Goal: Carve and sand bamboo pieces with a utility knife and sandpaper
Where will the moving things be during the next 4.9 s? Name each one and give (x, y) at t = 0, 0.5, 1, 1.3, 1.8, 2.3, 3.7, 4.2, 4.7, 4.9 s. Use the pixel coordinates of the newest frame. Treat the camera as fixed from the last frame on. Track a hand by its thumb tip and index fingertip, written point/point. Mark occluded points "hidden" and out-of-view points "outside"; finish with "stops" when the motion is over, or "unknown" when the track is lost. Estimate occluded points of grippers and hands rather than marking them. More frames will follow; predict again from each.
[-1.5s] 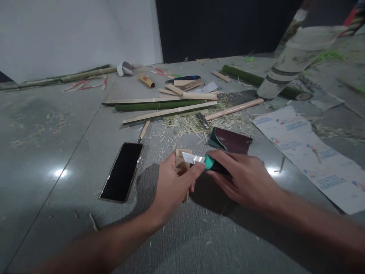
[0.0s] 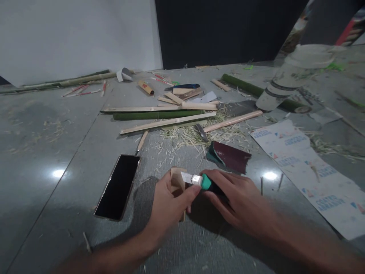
green and black utility knife: (212, 185) (213, 189) (214, 189) (215, 189) (213, 193) (217, 194) (215, 191) (217, 192) (215, 197) (215, 194)
short flat bamboo piece: (179, 188) (179, 191) (181, 195) (181, 196) (180, 199) (184, 198) (179, 193) stops
left hand: (199, 183)/(186, 182) (204, 190)/(190, 186) (208, 192)/(192, 186) (206, 188)/(192, 193) (208, 195)/(190, 194) (214, 200)/(189, 199) (206, 188)/(189, 196) (207, 192)/(190, 198) (210, 196)/(190, 191) (210, 194)/(188, 193)
right hand: (205, 188)/(201, 180) (204, 194)/(200, 183) (204, 197)/(201, 183) (208, 195)/(204, 182) (205, 197)/(201, 180) (210, 201)/(203, 186) (209, 196)/(207, 182) (212, 195)/(207, 183) (209, 201)/(204, 186) (210, 198)/(205, 186)

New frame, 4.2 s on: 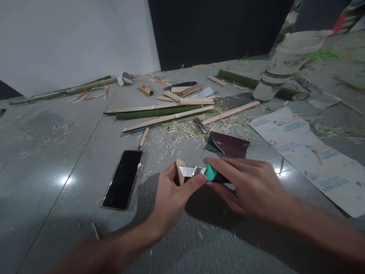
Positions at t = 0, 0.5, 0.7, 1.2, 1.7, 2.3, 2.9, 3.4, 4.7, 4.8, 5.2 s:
green and black utility knife: (216, 175) (214, 180) (215, 177) (212, 178) (216, 163) (217, 164) (215, 175) (216, 177) (234, 202) (233, 201) (226, 193)
short flat bamboo piece: (181, 179) (181, 177) (181, 177) (180, 177) (184, 177) (181, 177) (181, 179) (179, 179) (193, 188) (193, 187) (188, 182)
left hand: (206, 173)/(191, 183) (209, 178)/(191, 177) (209, 175)/(189, 178) (203, 169)/(189, 181) (198, 163)/(191, 169) (185, 159)/(188, 167) (203, 175)/(193, 177) (203, 174)/(191, 177) (221, 190)/(207, 194) (221, 193)/(206, 193) (212, 178)/(198, 186)
right hand: (211, 177)/(207, 168) (208, 182)/(204, 171) (210, 181)/(205, 171) (203, 180)/(206, 175) (208, 167)/(209, 160) (207, 168)/(207, 161) (207, 180)/(206, 172) (207, 180)/(216, 180) (217, 211)/(228, 228) (221, 207)/(226, 225) (212, 194)/(231, 217)

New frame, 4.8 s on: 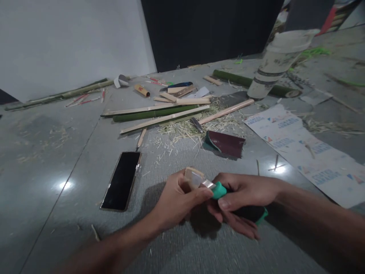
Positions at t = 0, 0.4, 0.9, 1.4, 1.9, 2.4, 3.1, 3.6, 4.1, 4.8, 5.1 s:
green and black utility knife: (228, 196) (222, 189) (222, 191) (218, 190) (225, 194) (225, 194) (224, 192) (221, 194) (219, 197) stops
short flat bamboo piece: (190, 185) (185, 181) (185, 183) (184, 183) (188, 185) (189, 185) (189, 184) (186, 181) (184, 181) stops
left hand: (217, 189)/(203, 190) (208, 176)/(194, 184) (209, 177)/(194, 189) (205, 173)/(189, 188) (212, 182)/(195, 184) (214, 183)/(196, 183) (208, 178)/(194, 184) (207, 176)/(195, 185) stops
right hand: (216, 202)/(222, 220) (207, 191)/(227, 212) (205, 196)/(234, 219) (199, 190)/(226, 215) (207, 197)/(238, 219) (209, 200)/(239, 219) (208, 194)/(230, 214) (203, 193)/(227, 221) (199, 196)/(222, 222) (198, 198)/(223, 224) (197, 195)/(220, 225)

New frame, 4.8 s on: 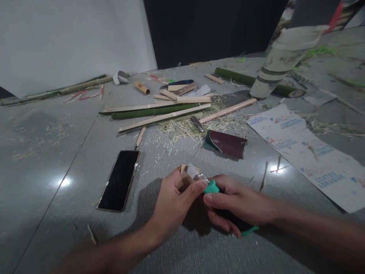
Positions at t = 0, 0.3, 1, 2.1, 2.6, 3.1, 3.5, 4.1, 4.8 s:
green and black utility knife: (220, 200) (219, 200) (218, 201) (220, 202) (220, 203) (221, 200) (223, 205) (223, 204) (226, 209)
short flat bamboo piece: (184, 181) (184, 180) (183, 181) (186, 177) (184, 180) (185, 181) (188, 182) (188, 182) (192, 183)
left hand: (207, 179)/(195, 187) (206, 177)/(195, 187) (206, 177)/(196, 187) (212, 184)/(194, 191) (211, 187)/(196, 193) (213, 189)/(197, 191) (219, 206)/(198, 188) (215, 196)/(198, 188) (219, 203)/(200, 189)
right hand: (198, 200)/(223, 228) (197, 198)/(221, 228) (194, 198)/(216, 228) (198, 200)/(223, 231) (199, 203)/(221, 229) (201, 201)/(219, 223) (202, 210)/(229, 235) (201, 206)/(222, 232) (209, 213)/(232, 241)

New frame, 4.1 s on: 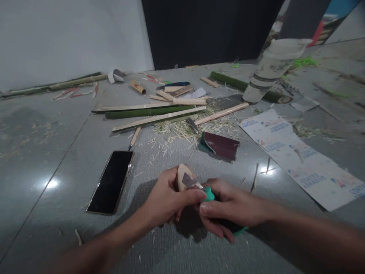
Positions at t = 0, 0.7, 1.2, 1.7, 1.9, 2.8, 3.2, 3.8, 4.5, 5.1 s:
green and black utility knife: (216, 205) (219, 209) (216, 203) (217, 178) (216, 180) (219, 208) (218, 196) (218, 204) (215, 197) (216, 203)
short flat bamboo piece: (182, 183) (186, 184) (182, 181) (176, 177) (176, 172) (191, 185) (181, 178) (189, 181) (176, 170) (189, 180)
left hand: (209, 196)/(192, 189) (212, 204)/(194, 190) (213, 205)/(193, 188) (188, 167)/(191, 169) (192, 169)/(194, 167) (212, 209)/(194, 196) (202, 187)/(185, 185) (207, 198)/(191, 191) (198, 179)/(182, 177) (209, 197)/(190, 189)
right hand: (194, 207)/(214, 233) (203, 214)/(224, 241) (202, 200)/(219, 231) (206, 167)/(209, 187) (205, 171)/(210, 193) (202, 219)/(226, 239) (201, 198)/(219, 226) (203, 208)/(225, 233) (199, 200)/(214, 221) (196, 207)/(209, 220)

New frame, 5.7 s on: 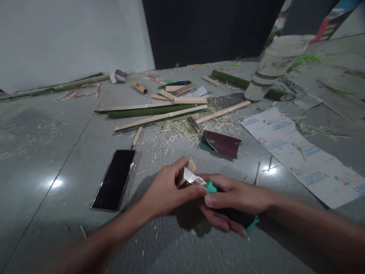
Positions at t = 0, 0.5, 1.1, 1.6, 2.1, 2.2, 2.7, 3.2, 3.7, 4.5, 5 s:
green and black utility knife: (220, 198) (219, 196) (219, 198) (220, 203) (215, 188) (221, 171) (220, 165) (219, 162) (214, 166) (210, 177) (210, 178)
short flat bamboo piece: (186, 174) (185, 175) (186, 173) (189, 176) (181, 168) (178, 164) (178, 170) stops
left hand: (205, 191)/(188, 182) (205, 185)/(185, 181) (205, 186)/(186, 181) (211, 200)/(188, 185) (195, 168)/(183, 177) (189, 161)/(182, 172) (191, 162)/(186, 163) (187, 158)/(187, 166) (200, 175)/(189, 167) (203, 179)/(185, 180) (202, 179)/(184, 183)
right hand: (201, 200)/(202, 205) (199, 200)/(198, 199) (201, 199)/(200, 202) (205, 206)/(203, 214) (201, 180)/(201, 188) (211, 156)/(205, 167) (212, 148)/(208, 160) (206, 152)/(204, 158) (205, 171)/(200, 162) (199, 184)/(195, 170) (199, 185)/(196, 171)

